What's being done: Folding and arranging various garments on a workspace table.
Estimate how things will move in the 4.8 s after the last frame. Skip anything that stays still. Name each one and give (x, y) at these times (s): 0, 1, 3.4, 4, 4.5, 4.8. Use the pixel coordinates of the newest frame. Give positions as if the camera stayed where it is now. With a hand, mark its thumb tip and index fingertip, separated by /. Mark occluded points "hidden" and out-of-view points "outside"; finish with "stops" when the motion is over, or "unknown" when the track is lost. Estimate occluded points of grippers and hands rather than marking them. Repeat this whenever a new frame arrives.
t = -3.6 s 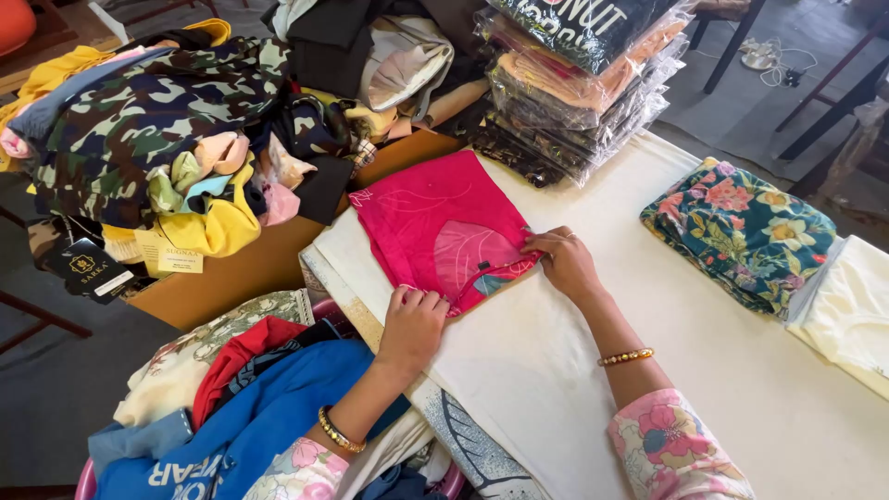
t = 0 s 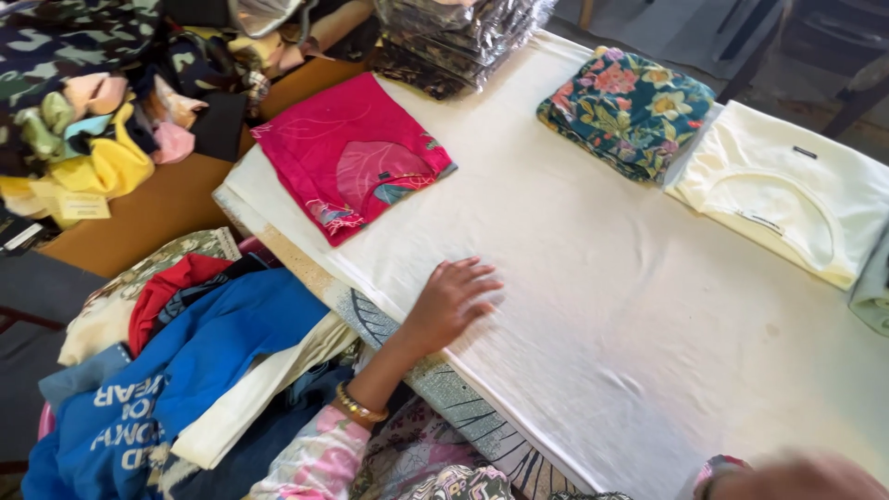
red T-shirt: (169, 289) (183, 286) (423, 224) (440, 80) outside outside
left hand: (489, 308)/(492, 280) (135, 265)/(136, 275) (563, 358)/(574, 342) (268, 343)/(279, 308) (456, 293)/(456, 246) (648, 247)/(666, 185)
right hand: (715, 439)/(710, 442) (676, 274)/(656, 266) (456, 209)/(442, 203) outside outside outside

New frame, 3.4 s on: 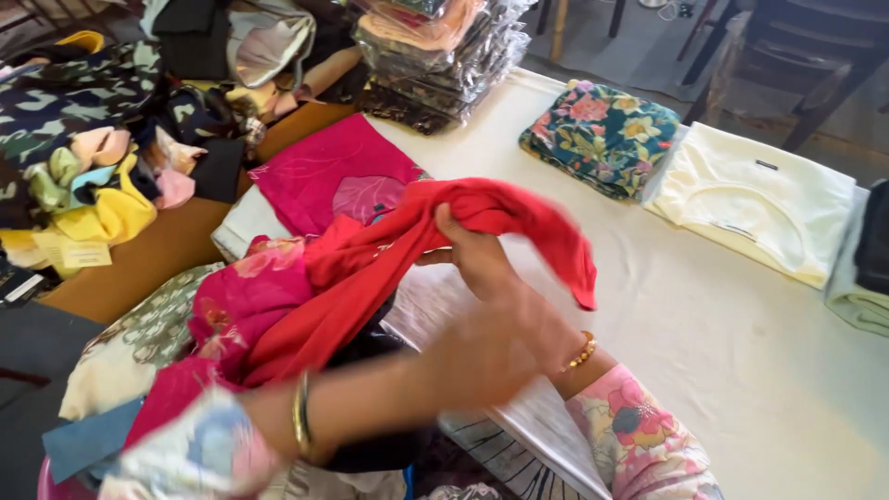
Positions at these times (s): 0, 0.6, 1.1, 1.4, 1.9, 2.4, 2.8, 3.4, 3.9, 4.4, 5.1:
red T-shirt: (403, 243) (416, 116) (829, 203) outside (603, 270) (611, 281) (600, 287) (638, 282) (635, 241) (637, 228) (627, 268)
left hand: (541, 364)/(549, 347) (256, 377)/(268, 341) (440, 312)/(438, 268) (614, 258)/(625, 201) (454, 171)/(469, 160) (513, 227)/(516, 192) (490, 233)/(489, 235) (491, 150)/(496, 149) (530, 168)/(536, 147) (491, 246)/(488, 221) (439, 372)/(478, 354)
right hand: (436, 232)/(423, 227) (752, 27)/(720, 19) outside (837, 216)/(834, 183) (719, 300)/(737, 263) (829, 321)/(835, 317) (786, 349)/(792, 339) outside (789, 291)/(797, 268) (685, 365)/(681, 343) (848, 454)/(831, 430)

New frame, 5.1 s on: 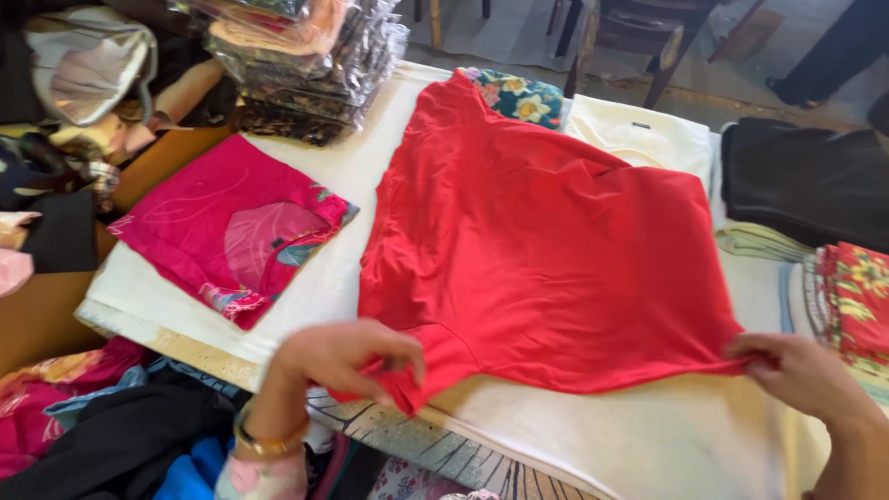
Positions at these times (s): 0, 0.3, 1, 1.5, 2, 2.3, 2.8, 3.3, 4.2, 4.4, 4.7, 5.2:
red T-shirt: (542, 250) (537, 250) (537, 250) (532, 213) (602, 77) (620, 88) (556, 171) (591, 70) (548, 254) (538, 247) (534, 248) (536, 261)
left hand: (381, 401)/(417, 371) (382, 205)/(369, 180) (407, 277)/(415, 225) (376, 254)/(372, 242) outside outside (363, 61)/(370, 67) (262, 1)/outside (395, 210)/(401, 195) (393, 205)/(385, 172) (361, 203)/(360, 176) (461, 279)/(463, 235)
right hand: (742, 366)/(727, 349) (724, 274)/(723, 260) (666, 402)/(644, 330) (724, 282)/(729, 278) outside outside (792, 127)/(785, 130) outside (583, 303)/(584, 265) (585, 278)/(592, 242) (606, 276)/(624, 242) (640, 301)/(661, 267)

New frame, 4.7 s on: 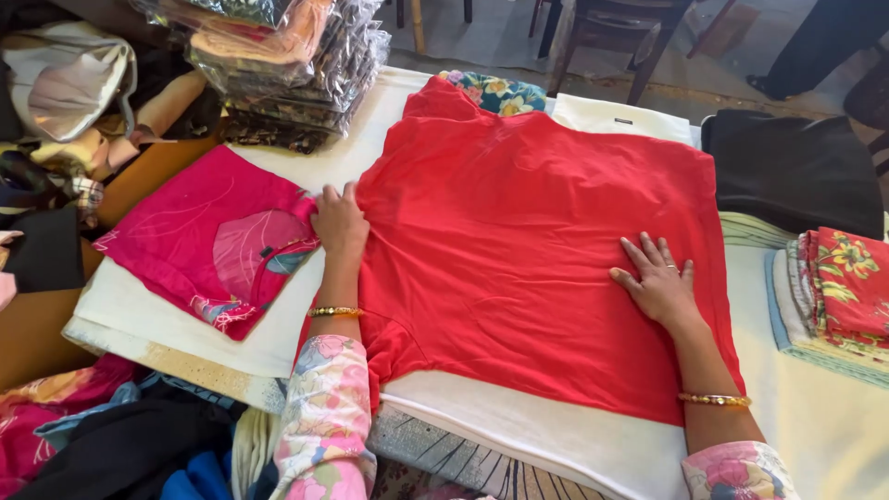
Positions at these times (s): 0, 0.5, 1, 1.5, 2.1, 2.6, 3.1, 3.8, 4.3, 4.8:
red T-shirt: (535, 250) (536, 263) (550, 257) (550, 261) (554, 215) (553, 216) (552, 218) (548, 212) (550, 216) (550, 220)
left hand: (361, 211)/(359, 184) (464, 284)/(463, 240) (424, 300)/(423, 256) (331, 361)/(346, 314) (388, 161)/(395, 153) (371, 221)/(361, 215) (359, 244)/(357, 202) (355, 238)/(361, 210) (355, 254)/(358, 234) (512, 300)/(530, 273)
right hand: (606, 275)/(622, 241) (641, 300)/(661, 265) (658, 325)/(673, 286) (706, 352)/(739, 319) (770, 288)/(770, 275) (715, 307)/(745, 289) (727, 309)/(747, 286) (713, 309)/(729, 292) (723, 313)/(732, 300) (549, 315)/(550, 274)

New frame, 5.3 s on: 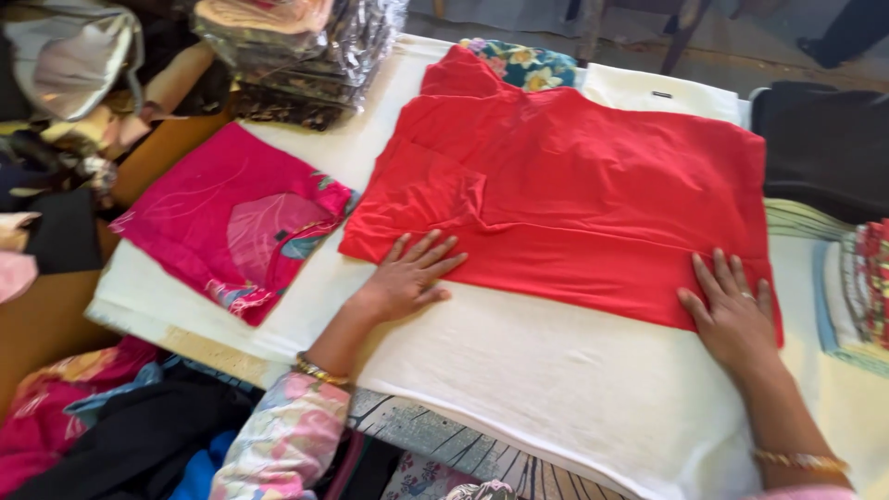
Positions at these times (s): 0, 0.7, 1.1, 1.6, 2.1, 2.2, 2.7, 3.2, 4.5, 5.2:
red T-shirt: (569, 201) (576, 186) (581, 240) (568, 278) (577, 274) (579, 279) (562, 267) (569, 254) (567, 275) (565, 280)
left hand: (449, 295)/(462, 254) (361, 212)/(388, 198) (315, 267)/(365, 258) (462, 350)/(484, 298) (400, 219)/(394, 185) (400, 211)/(399, 182) (361, 265)/(349, 232) (391, 273)/(396, 259) (412, 300)/(419, 263) (432, 157)/(421, 135)
right hand: (682, 297)/(698, 257) (772, 308)/(758, 293) (838, 393)/(824, 378) (646, 393)/(646, 331) (517, 291)/(519, 253) (449, 305)/(447, 263) (393, 309)/(378, 262) (435, 224)/(440, 188) (405, 369)/(404, 301) (727, 209)/(730, 189)

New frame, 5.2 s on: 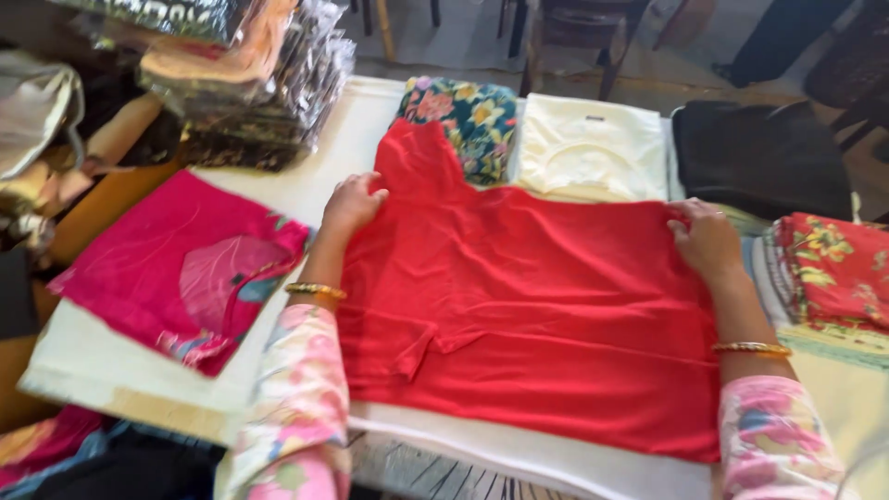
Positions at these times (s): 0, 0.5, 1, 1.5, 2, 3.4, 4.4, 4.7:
red T-shirt: (528, 306) (545, 306) (539, 299) (525, 334) (525, 334) (529, 339) (525, 331) (515, 332)
left hand: (387, 195)/(375, 175) (410, 161)/(406, 157) (389, 132)/(387, 120) (337, 272)/(344, 253) (332, 273)/(335, 254) (371, 246)/(370, 219) (471, 311)/(487, 279) (444, 308)/(473, 299)
right hand: (667, 224)/(667, 206) (698, 242)/(695, 219) (736, 209)/(737, 210) (734, 317)/(725, 313) (732, 328)/(724, 322) (679, 284)/(683, 265) (657, 317)/(661, 279) (706, 351)/(695, 334)

